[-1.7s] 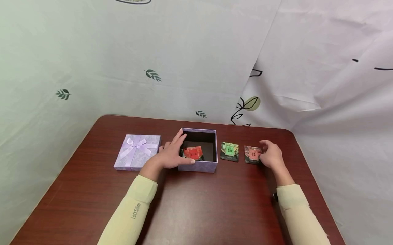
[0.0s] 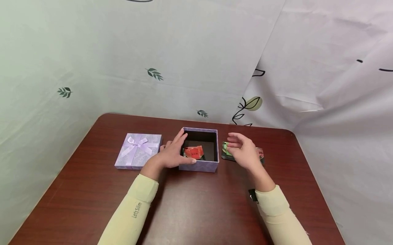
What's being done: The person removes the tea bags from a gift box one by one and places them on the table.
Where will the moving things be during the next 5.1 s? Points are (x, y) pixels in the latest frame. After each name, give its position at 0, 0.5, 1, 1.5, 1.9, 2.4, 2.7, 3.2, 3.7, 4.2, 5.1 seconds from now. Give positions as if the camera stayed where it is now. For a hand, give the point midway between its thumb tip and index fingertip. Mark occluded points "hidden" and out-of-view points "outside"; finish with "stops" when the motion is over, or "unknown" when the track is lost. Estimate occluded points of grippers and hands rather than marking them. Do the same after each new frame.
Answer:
right hand: (225, 142) (211, 145) (204, 147) (198, 150) (196, 156) (195, 157) (193, 157) (190, 152) (188, 150) (189, 148) (196, 146)

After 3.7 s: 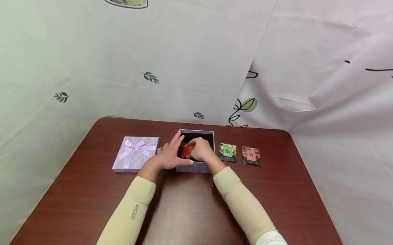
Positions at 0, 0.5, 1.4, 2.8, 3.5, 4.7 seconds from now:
bright red tea bag: (188, 152) (188, 150) (192, 148) (214, 146) (226, 147) (253, 153)
right hand: (185, 152) (186, 150) (192, 147) (216, 144) (228, 146) (257, 151)

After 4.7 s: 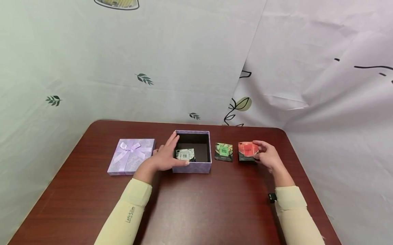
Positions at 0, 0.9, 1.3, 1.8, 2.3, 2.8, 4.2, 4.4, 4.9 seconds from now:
bright red tea bag: (248, 152) (263, 155) (266, 155) (268, 156) stops
right hand: (253, 150) (268, 153) (271, 154) (274, 155) (274, 156) (275, 153) (233, 141) (224, 141) (199, 144)

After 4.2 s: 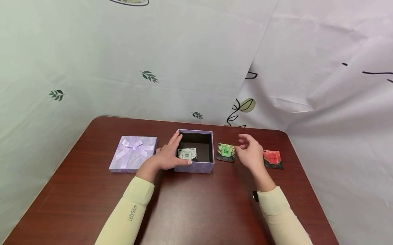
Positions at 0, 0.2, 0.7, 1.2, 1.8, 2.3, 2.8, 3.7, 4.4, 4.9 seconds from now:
right hand: (236, 142) (228, 141) (203, 143) (189, 150) (189, 153) (188, 154) (185, 153) (181, 150) (184, 147) (189, 145)

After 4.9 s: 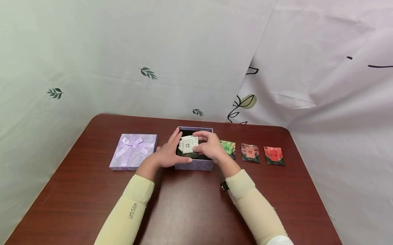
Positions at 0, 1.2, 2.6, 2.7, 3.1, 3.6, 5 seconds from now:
white tea bag: (189, 146) (214, 154) (226, 176) (226, 176) (226, 176) (227, 171) (227, 171)
right hand: (189, 142) (216, 151) (227, 174) (228, 175) (229, 171) (216, 150) (188, 154)

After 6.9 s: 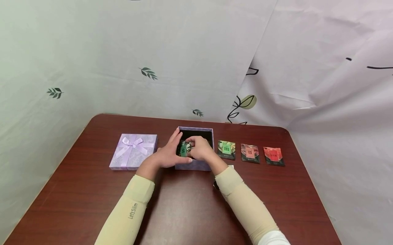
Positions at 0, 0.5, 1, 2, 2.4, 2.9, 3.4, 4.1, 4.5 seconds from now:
teal green tea bag: (185, 149) (185, 146) (188, 146) (204, 147) (212, 149) (225, 155) (238, 166) (251, 176) (252, 177)
right hand: (182, 149) (183, 145) (187, 144) (206, 146) (214, 149) (227, 155) (243, 163) (255, 173) (256, 178)

